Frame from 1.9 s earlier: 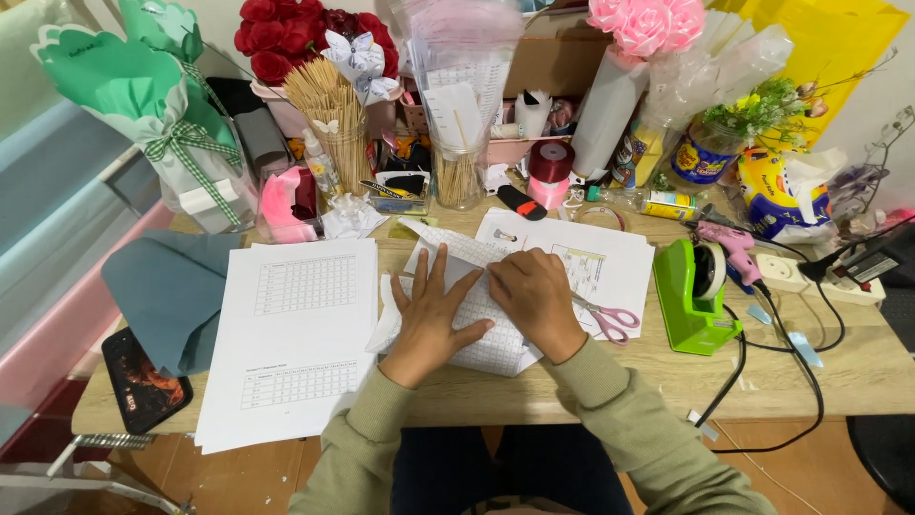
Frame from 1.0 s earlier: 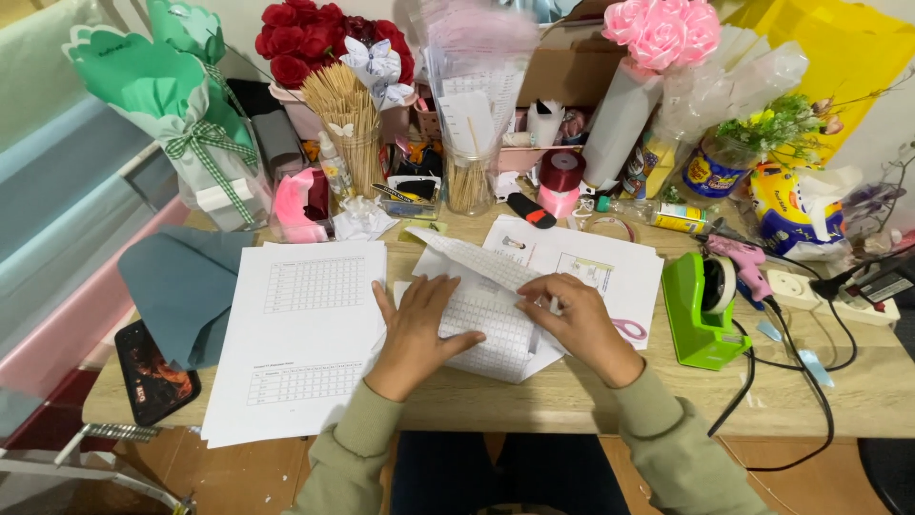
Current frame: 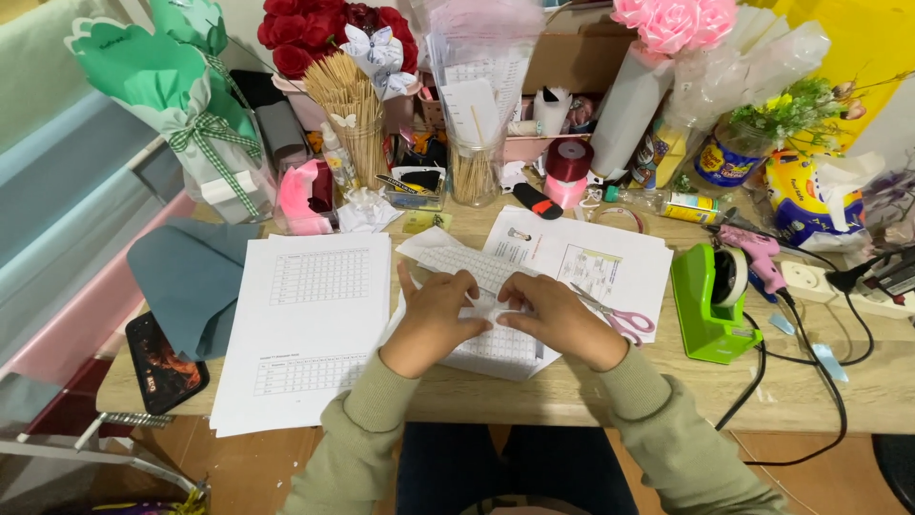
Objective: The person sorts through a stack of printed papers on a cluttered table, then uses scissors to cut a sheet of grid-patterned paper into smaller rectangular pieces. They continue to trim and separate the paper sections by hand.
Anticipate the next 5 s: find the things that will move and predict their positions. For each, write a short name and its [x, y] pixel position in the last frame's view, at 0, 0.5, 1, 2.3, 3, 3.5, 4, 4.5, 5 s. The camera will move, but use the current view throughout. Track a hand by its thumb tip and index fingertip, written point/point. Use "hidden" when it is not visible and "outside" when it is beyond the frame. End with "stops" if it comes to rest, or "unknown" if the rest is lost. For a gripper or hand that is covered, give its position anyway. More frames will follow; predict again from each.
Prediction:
creased white sheet with printed grid: [493, 336] [493, 339] [488, 343] [487, 347] [486, 349] [482, 351] [485, 350] [490, 355] [466, 386]
folded white sheet with printed grid: [469, 260] [469, 260] [469, 260] [469, 260] [469, 260] [469, 260] [469, 260] [484, 274] [483, 273]
left hand: [484, 325]/[474, 302] [494, 327]/[490, 283] [489, 333]/[482, 314] [484, 335]/[484, 318] [485, 334]/[483, 300] [474, 330]/[477, 293] [483, 335]/[478, 287] [488, 376]/[489, 346] [472, 437]/[479, 460]
right hand: [502, 323]/[503, 305] [506, 324]/[505, 306] [503, 333]/[499, 326] [509, 340]/[504, 330] [491, 341]/[485, 327] [493, 344]/[489, 334] [491, 330]/[485, 332] [558, 313]/[538, 292] [509, 345]/[502, 321]

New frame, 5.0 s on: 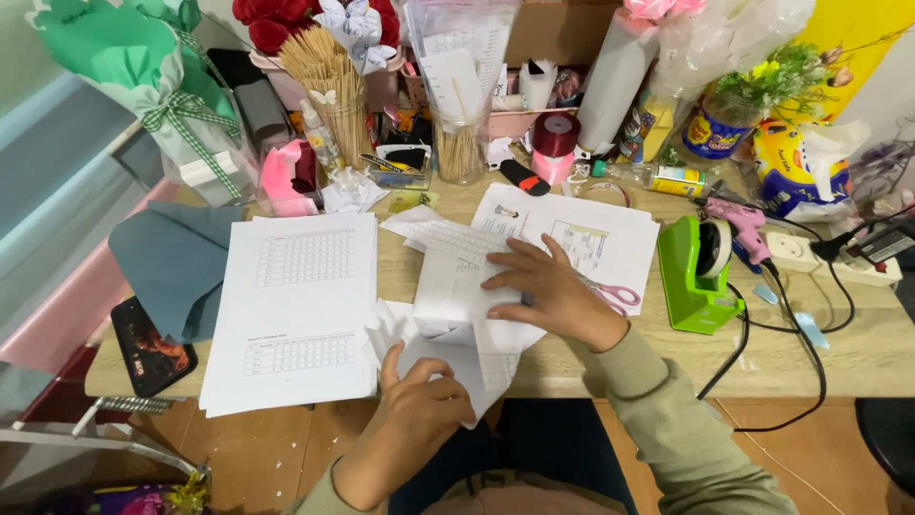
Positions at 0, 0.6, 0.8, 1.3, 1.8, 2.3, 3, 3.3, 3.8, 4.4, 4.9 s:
creased white sheet with printed grid: [450, 358] [416, 346] [424, 352] [404, 323] [465, 315] [500, 280] [498, 289] [493, 359] [490, 351] [501, 343] [483, 309]
folded white sheet with printed grid: [457, 239] [479, 198] stops
left hand: [457, 406]/[464, 428] [420, 413]/[420, 420] [419, 421]/[420, 432] [360, 410]/[360, 384] [404, 297]/[392, 260] [449, 312]/[448, 293] [450, 337]/[406, 300] [507, 427]/[501, 359] [464, 390]/[503, 354] [446, 369]/[445, 341] [385, 347]/[397, 314]
right hand: [493, 317]/[487, 293] [480, 356]/[462, 286] [484, 321]/[477, 264] [534, 282]/[503, 268] [514, 301]/[517, 278] [546, 273]/[560, 253] [541, 325]/[562, 263] [547, 334]/[537, 300] [513, 385]/[521, 322] [627, 338]/[638, 271] [561, 326]/[568, 319]

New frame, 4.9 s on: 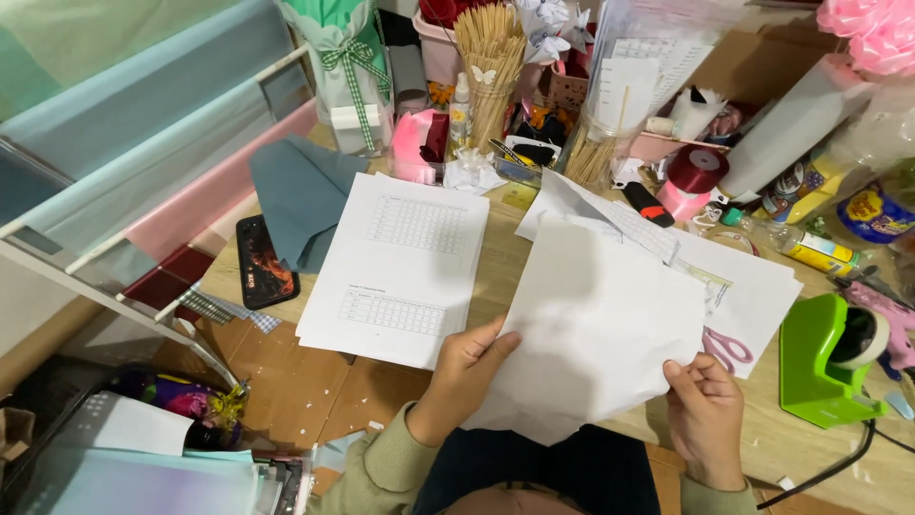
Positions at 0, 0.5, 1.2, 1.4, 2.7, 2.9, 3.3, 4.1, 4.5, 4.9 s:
creased white sheet with printed grid: [593, 326] [424, 257] [407, 270] [398, 273] stops
folded white sheet with printed grid: [600, 212] [600, 212] [600, 212] [600, 212] [598, 254] [602, 260] [652, 288] [691, 288] [691, 286] [654, 326]
small box wrapped in white paper: [615, 270] [615, 270] [615, 270] [615, 270] [615, 270] [603, 295] [561, 246] stops
left hand: [515, 337]/[530, 308] [365, 223]/[357, 205] [434, 296]/[403, 245] [475, 292]/[451, 237] [615, 334]/[605, 292] [637, 354]/[628, 310] [580, 298]/[585, 260] [638, 345]/[653, 283] [608, 306]/[642, 267] [698, 370]/[702, 317]
right hand: [671, 369]/[680, 364] [662, 352]/[659, 339] [657, 356]/[650, 346] [676, 351]/[675, 340] [705, 306]/[722, 279] [708, 315]/[722, 288] [758, 328]/[778, 303] [748, 386]/[886, 367] [716, 392]/[713, 391] [698, 392]/[725, 402]

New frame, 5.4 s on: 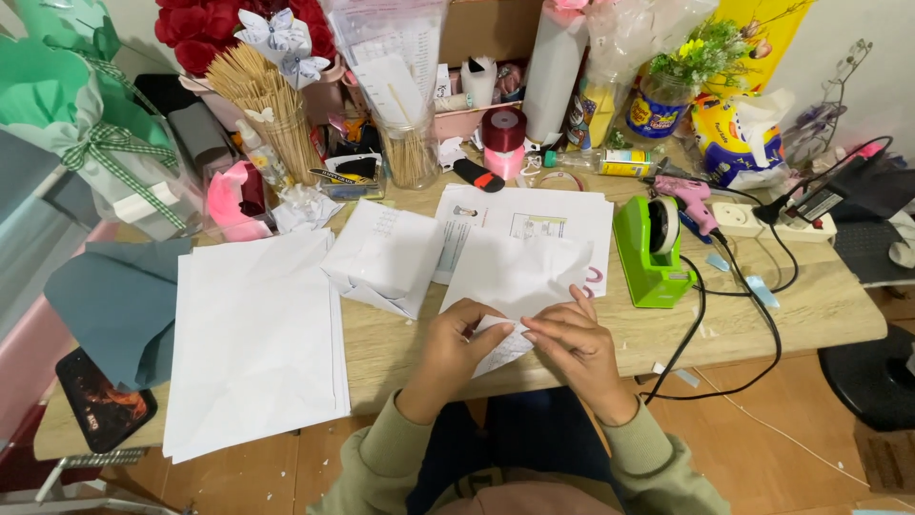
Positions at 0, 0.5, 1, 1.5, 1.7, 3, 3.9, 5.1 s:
folded white sheet with printed grid: [512, 286] [501, 293] [497, 293] [532, 311] [531, 309] [533, 283] [507, 312] [512, 309]
left hand: [515, 327]/[509, 319] [522, 337]/[521, 320] [517, 344]/[520, 355] [486, 348]/[476, 363] [468, 339]/[480, 345] [556, 348]/[551, 298] [555, 340]/[542, 296] [548, 345]/[545, 314]
right hand: [526, 337]/[523, 322] [526, 341]/[523, 334] [526, 349]/[532, 354] [597, 299]/[598, 295] [601, 311]/[605, 261] [570, 368]/[582, 355] [567, 350]/[571, 331] [567, 346]/[551, 337]

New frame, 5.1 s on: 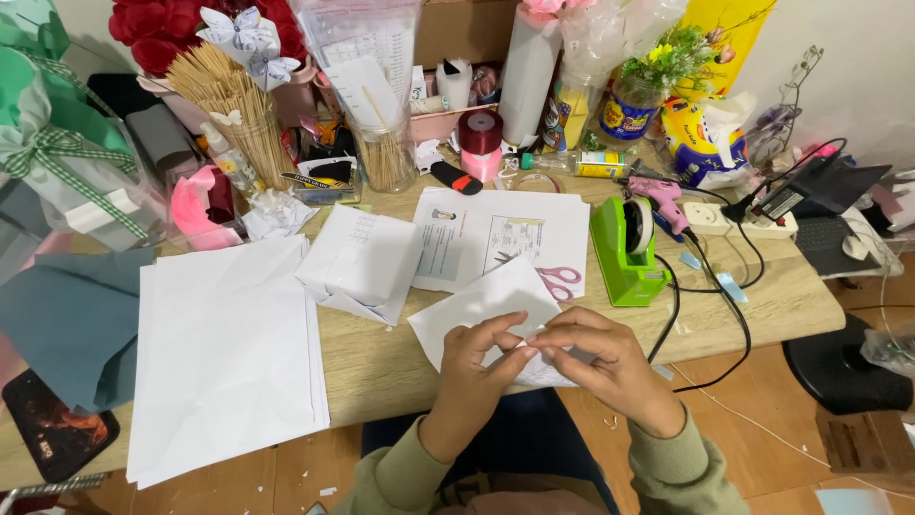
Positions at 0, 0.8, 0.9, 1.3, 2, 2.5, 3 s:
folded white sheet with printed grid: [493, 318] [528, 313] [528, 312] [513, 316] [532, 324] [527, 303] [513, 304]
left hand: [529, 351]/[525, 320] [544, 353]/[522, 307] [543, 353]/[524, 307] [544, 360]/[539, 372] [496, 333]/[496, 337] [398, 273]/[414, 267] [462, 315]/[447, 280]
right hand: [549, 352]/[532, 343] [555, 359]/[550, 354] [554, 359]/[549, 354] [547, 364]/[549, 357] [593, 349]/[583, 301] [612, 320]/[606, 288] [551, 292]/[580, 250]

